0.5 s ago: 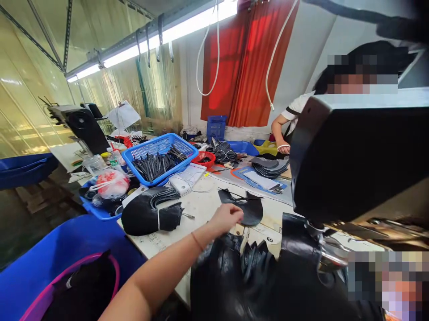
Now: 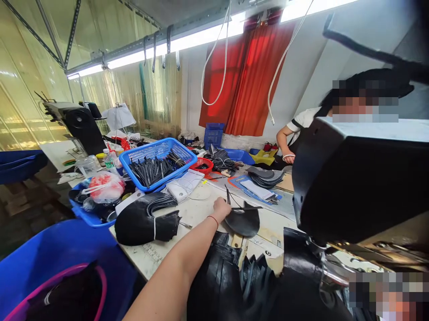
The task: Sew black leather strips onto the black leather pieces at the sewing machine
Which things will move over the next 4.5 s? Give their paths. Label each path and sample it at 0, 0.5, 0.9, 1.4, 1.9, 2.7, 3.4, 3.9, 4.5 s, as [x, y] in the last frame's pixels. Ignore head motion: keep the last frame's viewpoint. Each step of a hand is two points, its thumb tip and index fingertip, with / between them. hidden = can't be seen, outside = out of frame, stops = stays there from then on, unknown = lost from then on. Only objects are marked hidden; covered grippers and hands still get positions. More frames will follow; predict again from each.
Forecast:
black leather shoe upper: [308, 281] [308, 281] [308, 281] [308, 281] [308, 281] [308, 281] [308, 281] outside outside
black leather upper with crossed straps: [243, 219] [217, 266] [209, 296] [225, 288] [223, 285] [150, 221] [168, 230] stops
black leather strip: hidden hidden hidden hidden hidden hidden outside outside [375, 302]
left hand: [236, 198]/[231, 196] [196, 225]/[202, 220] [190, 255]/[193, 246] [242, 256]/[237, 241] [237, 247]/[231, 242] [180, 196]/[179, 187] [268, 277]/[267, 255] [328, 298]/[312, 272] [341, 297]/[322, 278]

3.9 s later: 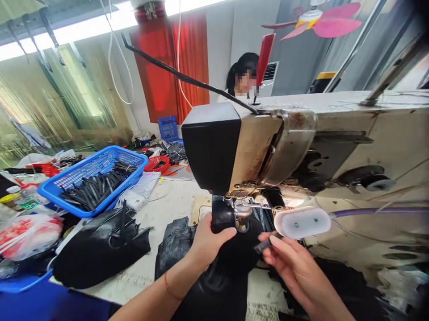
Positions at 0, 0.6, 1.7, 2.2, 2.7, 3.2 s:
black leather shoe upper: [236, 250] [241, 260] stops
black leather strip: [264, 244] [257, 218] stops
right hand: [270, 236]/[267, 241] [245, 219]/[250, 223] [240, 223]/[243, 229] [238, 222]/[240, 234] stops

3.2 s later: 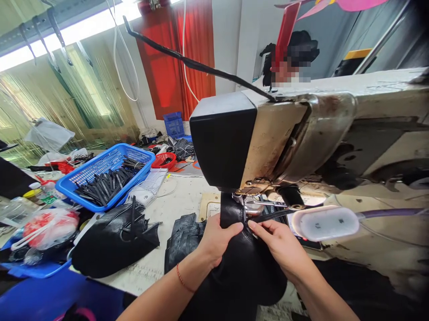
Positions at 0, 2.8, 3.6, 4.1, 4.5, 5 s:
black leather shoe upper: [251, 260] [252, 238] [252, 237] [248, 231] [244, 226] [232, 212]
black leather strip: [268, 217] hidden hidden hidden hidden [253, 226]
left hand: [247, 226]/[243, 217] [242, 202]/[241, 197] [241, 203]/[242, 199] [249, 238]/[244, 219] [236, 225]/[236, 208] [249, 232]/[251, 232]

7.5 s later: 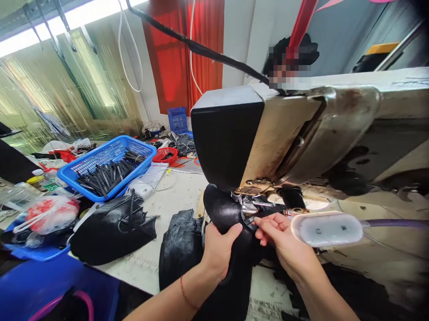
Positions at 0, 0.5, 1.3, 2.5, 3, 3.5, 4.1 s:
black leather strip: [268, 215] [270, 214] [269, 214] [259, 225] [259, 225] [259, 225] [257, 229]

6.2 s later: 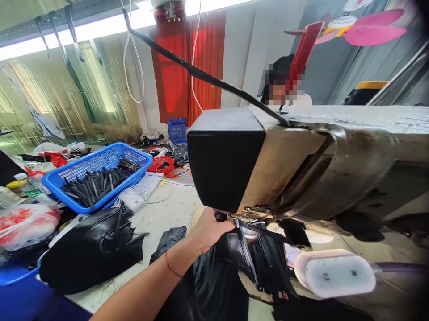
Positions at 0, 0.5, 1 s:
left hand: [240, 224]/[244, 214] [239, 226]/[240, 219] [242, 260]/[236, 252]

